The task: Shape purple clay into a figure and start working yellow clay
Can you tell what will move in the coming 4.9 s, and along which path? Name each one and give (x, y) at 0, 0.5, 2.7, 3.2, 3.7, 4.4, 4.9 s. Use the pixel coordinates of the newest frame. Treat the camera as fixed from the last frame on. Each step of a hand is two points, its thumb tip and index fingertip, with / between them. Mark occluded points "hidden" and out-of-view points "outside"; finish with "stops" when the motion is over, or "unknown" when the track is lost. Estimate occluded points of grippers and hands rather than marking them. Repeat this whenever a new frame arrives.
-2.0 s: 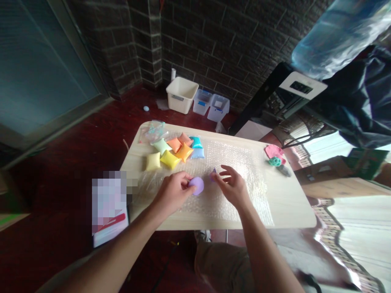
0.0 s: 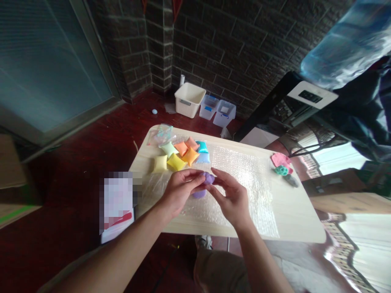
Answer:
smaller purple clay lump: (209, 178) (211, 181) hidden hidden (212, 182) (198, 171) (188, 163)
left hand: (208, 176)/(207, 174) (213, 183)/(210, 176) (212, 171)/(232, 166) (244, 188)/(247, 156) unknown
right hand: (207, 187)/(211, 171) (210, 183)/(213, 171) (235, 200)/(223, 165) (249, 168)/(224, 148) (245, 148)/(216, 155) (178, 157)/(167, 141) (187, 170)/(185, 149)

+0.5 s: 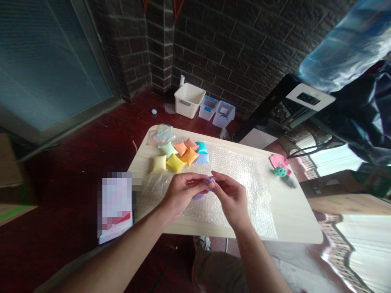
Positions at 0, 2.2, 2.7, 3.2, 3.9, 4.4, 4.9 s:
smaller purple clay lump: (210, 181) hidden hidden (211, 183) (197, 172) (188, 164) (202, 168)
left hand: (213, 184)/(209, 177) (211, 172)/(231, 167) (243, 189)/(246, 157) unknown
right hand: (210, 184)/(213, 172) (234, 201)/(222, 166) (248, 169)/(223, 149) (244, 150)/(215, 156) (178, 158)/(166, 142) (186, 171)/(185, 150) (229, 158)/(219, 139)

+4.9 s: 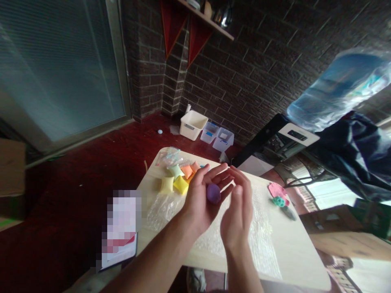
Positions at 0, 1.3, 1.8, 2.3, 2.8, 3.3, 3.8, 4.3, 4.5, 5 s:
smaller purple clay lump: (213, 193) (215, 201) (213, 200) (211, 198) (227, 199) (242, 201) (243, 199) (245, 196) (243, 195) (227, 173)
left hand: (210, 163)/(226, 165) (216, 165)/(232, 164) (204, 167)/(223, 168) (211, 167)/(222, 175) (210, 167)/(235, 173) (241, 186)/(237, 179) (246, 202)/(248, 189) (238, 202)/(254, 195) (248, 199)/(254, 192) (227, 169)/(225, 166)
right hand: (238, 187)/(229, 170) (266, 195)/(226, 164) (218, 191)/(205, 171) unknown

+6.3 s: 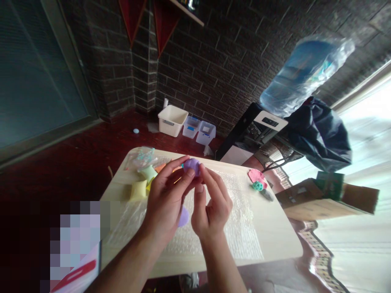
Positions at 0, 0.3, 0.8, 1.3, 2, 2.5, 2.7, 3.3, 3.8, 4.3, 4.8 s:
smaller purple clay lump: (192, 168) (194, 169) (198, 173) (198, 174) (200, 187) (208, 185) (210, 187) (212, 187) (213, 189) (214, 185) (213, 189)
left hand: (198, 169)/(189, 158) (198, 171)/(191, 157) (203, 177)/(193, 156) (201, 173)/(198, 161) (202, 185)/(199, 177) (212, 189)/(209, 175) (212, 192)/(211, 178) (212, 191)/(212, 177) (212, 188)/(216, 181) (214, 193)/(210, 175) (214, 191)/(214, 180)
right hand: (201, 185)/(199, 166) (202, 185)/(202, 166) (207, 181)/(205, 164) (204, 178)/(201, 168) (192, 194)/(199, 180) (210, 188)/(210, 183) (214, 189)/(214, 184) (217, 188)/(215, 182) (215, 188)/(215, 181) (223, 185)/(220, 176) (220, 189)/(217, 180)

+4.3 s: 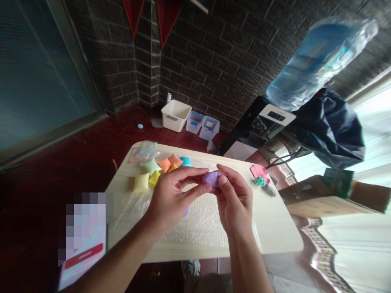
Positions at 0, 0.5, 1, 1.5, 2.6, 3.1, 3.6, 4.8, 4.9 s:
left hand: (212, 186)/(208, 168) (211, 184)/(212, 173) (210, 183)/(205, 164) (207, 179)/(202, 166) (213, 186)/(211, 176) (211, 181)/(211, 170) (213, 188)/(208, 175) (213, 184)/(213, 174) (212, 183)/(213, 173)
right hand: (221, 178)/(219, 169) (217, 181)/(215, 173) (212, 186)/(209, 177) (207, 185)/(207, 176) (212, 181)/(211, 180) (212, 183)/(210, 178) (214, 180)/(212, 178) (212, 178)/(209, 173) (209, 180)/(208, 173)

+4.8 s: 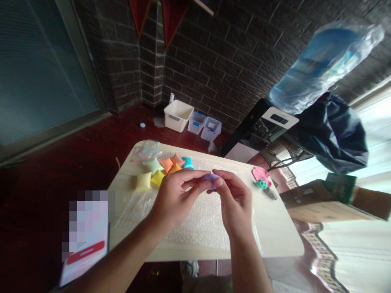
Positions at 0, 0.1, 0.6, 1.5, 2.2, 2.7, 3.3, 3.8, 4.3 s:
left hand: (216, 184)/(216, 174) (215, 184)/(216, 173) (210, 180)/(211, 172) (215, 182)/(212, 176) (214, 182)/(210, 175) (210, 177)/(207, 170) (211, 178)/(207, 170) (213, 181)/(214, 175) (211, 178)/(209, 168)

